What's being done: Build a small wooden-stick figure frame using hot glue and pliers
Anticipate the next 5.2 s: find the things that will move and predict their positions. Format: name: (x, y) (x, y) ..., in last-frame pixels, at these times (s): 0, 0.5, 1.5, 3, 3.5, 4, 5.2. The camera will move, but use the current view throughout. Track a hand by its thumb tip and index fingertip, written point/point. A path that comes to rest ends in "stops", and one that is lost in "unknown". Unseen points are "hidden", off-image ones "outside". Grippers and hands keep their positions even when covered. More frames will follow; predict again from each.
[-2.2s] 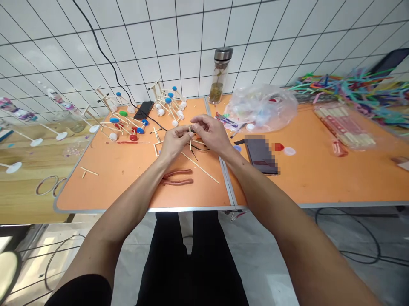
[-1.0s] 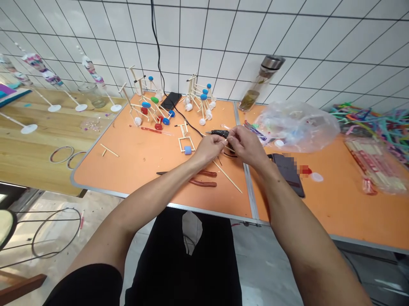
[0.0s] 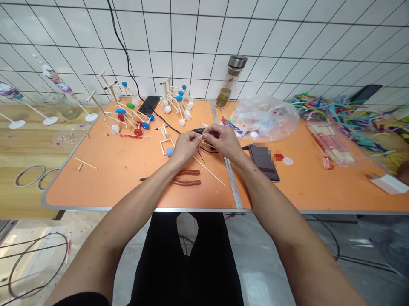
left hand: (203, 136)/(204, 142) (202, 138)/(203, 143) (200, 136)/(201, 142) (198, 133)/(199, 137) (202, 134)/(202, 139) (203, 135)/(203, 141) (224, 137)/(218, 138)

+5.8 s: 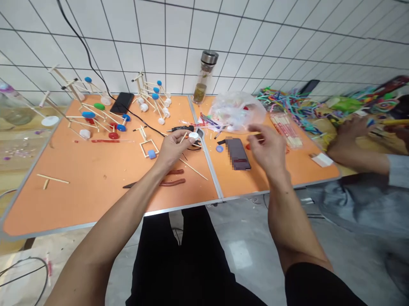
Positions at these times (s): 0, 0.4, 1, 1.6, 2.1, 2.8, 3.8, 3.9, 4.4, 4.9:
short wooden stick: (183, 138) (184, 137) (182, 137) (179, 137) hidden hidden (180, 131) (180, 131) (181, 132) (174, 130)
white plastic bottle cap: (194, 137) (194, 137) (192, 134) (187, 132) (180, 127) (181, 131) (186, 132) (187, 132) (187, 133) (181, 129)
translucent plastic cap: (258, 150) (258, 150) (236, 134) (193, 132) (197, 130) (187, 131) (191, 132) (191, 133) (192, 133) (208, 125)
left hand: (201, 138)/(195, 136) (200, 139)/(194, 136) (198, 136)/(193, 132) (190, 138)/(189, 129) (185, 126)/(183, 129) (188, 130)/(184, 134) (196, 135)/(188, 134) (197, 135)/(188, 134) (196, 135)/(188, 134) (189, 130)/(182, 132)
right hand: (247, 140)/(243, 131) (256, 150)/(255, 145) (235, 136)/(232, 129) (188, 132)/(190, 129) (191, 130)/(192, 125) (185, 136)/(182, 127) (184, 138)/(182, 127) (184, 138)/(182, 126) (183, 138)/(183, 132) (201, 130)/(201, 123)

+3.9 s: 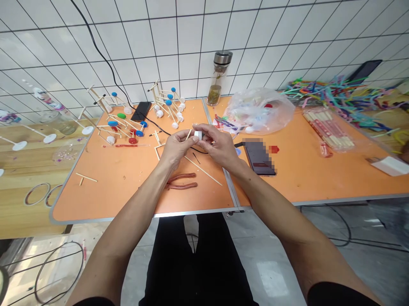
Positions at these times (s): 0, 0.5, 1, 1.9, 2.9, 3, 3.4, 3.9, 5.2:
short wooden stick: (189, 134) (190, 135) (186, 133) (188, 136) (184, 132) (183, 132) (187, 135) (189, 138) (181, 130)
translucent plastic cap: (200, 135) (201, 136) (217, 126) hidden hidden hidden hidden hidden hidden
white plastic bottle cap: hidden hidden hidden hidden (203, 129) (198, 132) (201, 135) (203, 137) (207, 136)
left hand: (205, 138)/(198, 137) (205, 137)/(199, 137) (198, 133)/(192, 135) (204, 138)/(195, 134) (199, 132)/(197, 129) (199, 131)/(195, 130) (207, 138)/(199, 131) (208, 142)/(200, 135) (187, 129)/(189, 129)
right hand: (195, 141)/(193, 129) (194, 141)/(194, 135) (213, 132)/(213, 125) (247, 130)/(248, 127) (199, 135)/(208, 129) (195, 136)/(203, 133) (198, 138)/(197, 132) (199, 142)/(197, 133) (202, 143)/(203, 134)

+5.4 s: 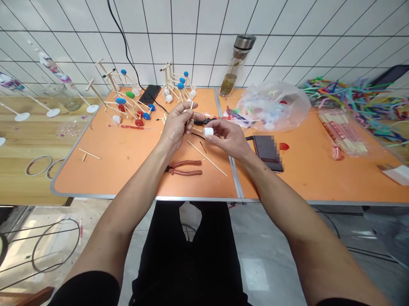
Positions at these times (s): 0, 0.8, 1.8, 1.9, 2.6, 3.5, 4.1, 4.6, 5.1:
short wooden stick: (191, 106) hidden (184, 156) stops
white plastic bottle cap: (206, 132) (223, 118) (208, 128) (202, 129) (189, 114) (212, 137) (214, 137) (201, 121) (187, 109)
white plastic bottle cap: (211, 132) (227, 118) (210, 130) (205, 130) (194, 114) (216, 137) (218, 137) (205, 121) (192, 109)
purple thread snips: (235, 115) (235, 115) (235, 115) (235, 115) (235, 115) (231, 113) (236, 112) (256, 73) (215, 104)
left hand: (195, 110)/(196, 106) (205, 125)/(209, 125) (212, 125)/(208, 129) (218, 132)/(211, 131) (204, 111)/(197, 111) (219, 140)/(221, 136) (220, 140)/(223, 136) (210, 121)/(206, 116) (199, 104)/(192, 104)
right hand: (202, 137)/(205, 130) (218, 120)/(223, 116) (203, 132)/(204, 127) (203, 135)/(199, 129) (258, 100)/(253, 97) (232, 119)/(232, 115) (235, 115)/(235, 113) (260, 70)/(257, 74) (216, 96)/(208, 98)

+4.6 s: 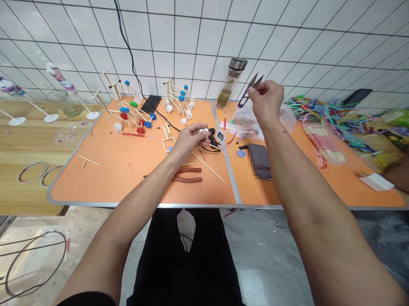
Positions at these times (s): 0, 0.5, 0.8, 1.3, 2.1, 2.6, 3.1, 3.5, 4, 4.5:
white plastic bottle cap: (202, 131) (190, 120) (190, 121) (189, 120) (192, 124) (196, 128) (195, 130) (194, 130) (192, 130) hidden
white plastic bottle cap: (206, 131) (194, 120) (194, 120) (194, 119) (195, 123) (199, 126) (198, 127) (202, 125) (198, 130) (198, 131)
purple thread snips: (250, 91) (220, 116) (214, 121) (212, 122) (215, 121) (220, 121) (212, 125) (215, 122) (208, 128) (207, 127)
left hand: (210, 131)/(207, 127) (201, 116)/(195, 116) (202, 119)/(194, 116) (202, 116)/(193, 116) (202, 120)/(194, 120) (199, 117)/(198, 123) (196, 120)/(198, 123) (197, 118)/(199, 124) (198, 115)/(198, 128) (200, 114)/(201, 128)
right hand: (253, 89)/(251, 92) (216, 110)/(209, 111) (205, 120)/(203, 122) (204, 122)/(201, 126) (212, 121)/(209, 126) (203, 122)/(203, 124) (195, 133)/(196, 125) (200, 128)/(197, 123) (194, 132)/(195, 127) (195, 135)/(195, 127)

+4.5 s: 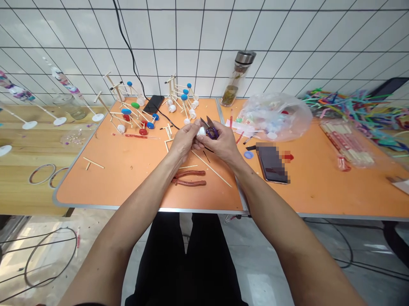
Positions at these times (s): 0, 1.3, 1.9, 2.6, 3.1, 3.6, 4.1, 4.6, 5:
white plastic bottle cap: hidden (196, 134) (189, 126) (194, 137) (195, 138) (195, 137) (194, 137) (192, 137) (189, 132)
left hand: (202, 114)/(204, 128) (196, 130)/(199, 128) (193, 113)/(191, 119) (198, 132)/(201, 127) (205, 119)/(203, 130) (202, 119)/(202, 128) (204, 119)/(200, 130) (202, 128)/(200, 130) (194, 122)/(196, 123)
right hand: (198, 137)/(198, 128) (198, 132)/(202, 125) (199, 131)/(203, 124) (195, 134)/(198, 128) (195, 133)/(199, 129) (195, 133)/(198, 128) (195, 134)/(198, 128) (200, 128)/(201, 132) (217, 118)/(203, 129)

